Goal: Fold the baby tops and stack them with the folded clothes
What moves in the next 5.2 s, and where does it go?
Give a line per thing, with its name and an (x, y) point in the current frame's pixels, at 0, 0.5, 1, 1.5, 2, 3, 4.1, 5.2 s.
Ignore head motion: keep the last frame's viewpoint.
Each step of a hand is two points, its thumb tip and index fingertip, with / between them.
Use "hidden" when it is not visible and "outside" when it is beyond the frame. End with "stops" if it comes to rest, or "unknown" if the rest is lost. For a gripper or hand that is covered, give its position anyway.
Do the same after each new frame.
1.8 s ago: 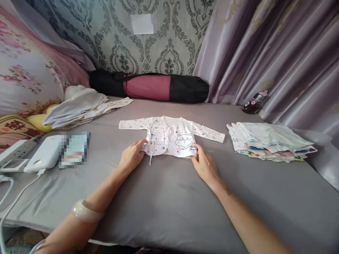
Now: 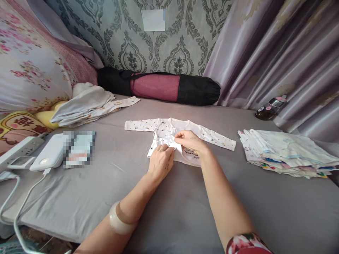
left hand: (173, 151)/(174, 153) (177, 157)/(175, 158) (156, 146)/(157, 144) (154, 147)/(152, 144) (152, 150)/(156, 142) (175, 128)/(172, 127) (179, 129)/(179, 127) (181, 127)/(182, 123)
right hand: (175, 143)/(174, 140) (172, 143)/(170, 141) (170, 144)/(170, 147) (172, 129)/(175, 126) (176, 126)/(175, 124) (182, 159)/(184, 147) (182, 162)/(181, 162) (181, 164)/(180, 166)

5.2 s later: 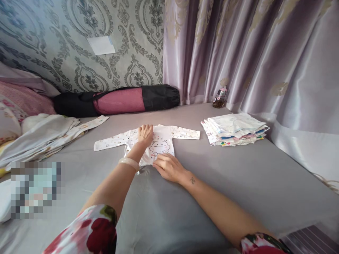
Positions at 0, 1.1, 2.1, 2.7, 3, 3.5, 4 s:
left hand: (152, 132)/(152, 128) (158, 153)/(154, 144) (154, 146)/(149, 141) (153, 149)/(146, 141) stops
right hand: (153, 165)/(156, 167) (156, 144)/(157, 138) (152, 127)/(155, 124) (135, 137)/(137, 133) (136, 132)/(141, 126) (134, 128)/(134, 130) (133, 129)/(132, 130)

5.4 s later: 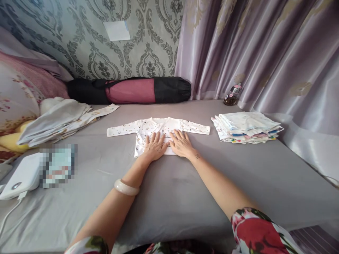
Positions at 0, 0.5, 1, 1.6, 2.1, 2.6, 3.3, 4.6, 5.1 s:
left hand: (168, 143)/(165, 136) (138, 148)/(132, 153) (139, 145)/(138, 142) (168, 136)/(164, 130) (193, 130)/(190, 129) (211, 136)/(208, 131) (204, 119)/(202, 122) (160, 126)/(159, 129) (155, 128)/(156, 130)

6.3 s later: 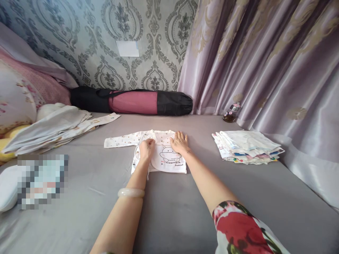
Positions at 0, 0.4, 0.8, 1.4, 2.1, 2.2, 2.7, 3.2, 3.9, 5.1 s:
left hand: (154, 141)/(155, 141) (150, 142)/(152, 138) (150, 144)/(153, 138) (144, 142)/(148, 137) (146, 142)/(149, 138) (146, 142)/(149, 138) (154, 145)/(159, 141) (158, 147)/(159, 144) (154, 145)/(157, 141) (117, 141)/(112, 139)
right hand: (171, 137)/(176, 132) (161, 141)/(162, 135) (155, 142)/(157, 136) (149, 144)/(151, 136) (152, 142)/(155, 134) (155, 141)/(159, 134) (159, 141)/(161, 136) (168, 137)/(172, 132) (162, 135)/(168, 131) (148, 138)/(151, 132)

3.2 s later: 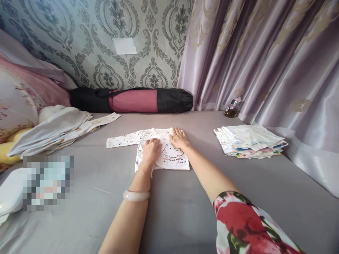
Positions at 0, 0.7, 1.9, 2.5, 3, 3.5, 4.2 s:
left hand: (160, 145)/(161, 142) (156, 143)/(159, 139) (119, 141)/(114, 139) (120, 139)/(118, 142) (119, 134)/(120, 134) (127, 130)/(124, 133) (148, 133)/(151, 131)
right hand: (170, 135)/(174, 129) (164, 133)/(170, 129) (150, 136)/(152, 130) (145, 137)/(142, 136) (140, 136)/(141, 134) (140, 131)/(141, 132) unknown

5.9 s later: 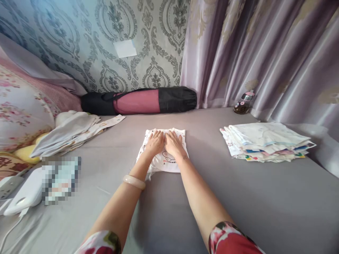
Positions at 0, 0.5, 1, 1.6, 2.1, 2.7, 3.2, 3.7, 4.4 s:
left hand: (163, 138)/(163, 133) (158, 136)/(155, 131) (150, 130)/(149, 127) (161, 135)/(159, 129) unknown
right hand: (167, 140)/(164, 134) (164, 141)/(165, 135) (164, 141)/(166, 135) (167, 137)/(169, 130) (170, 138)/(174, 133) (166, 140)/(167, 134) (167, 139)/(167, 133) (184, 147)/(186, 149) (182, 142)/(181, 139)

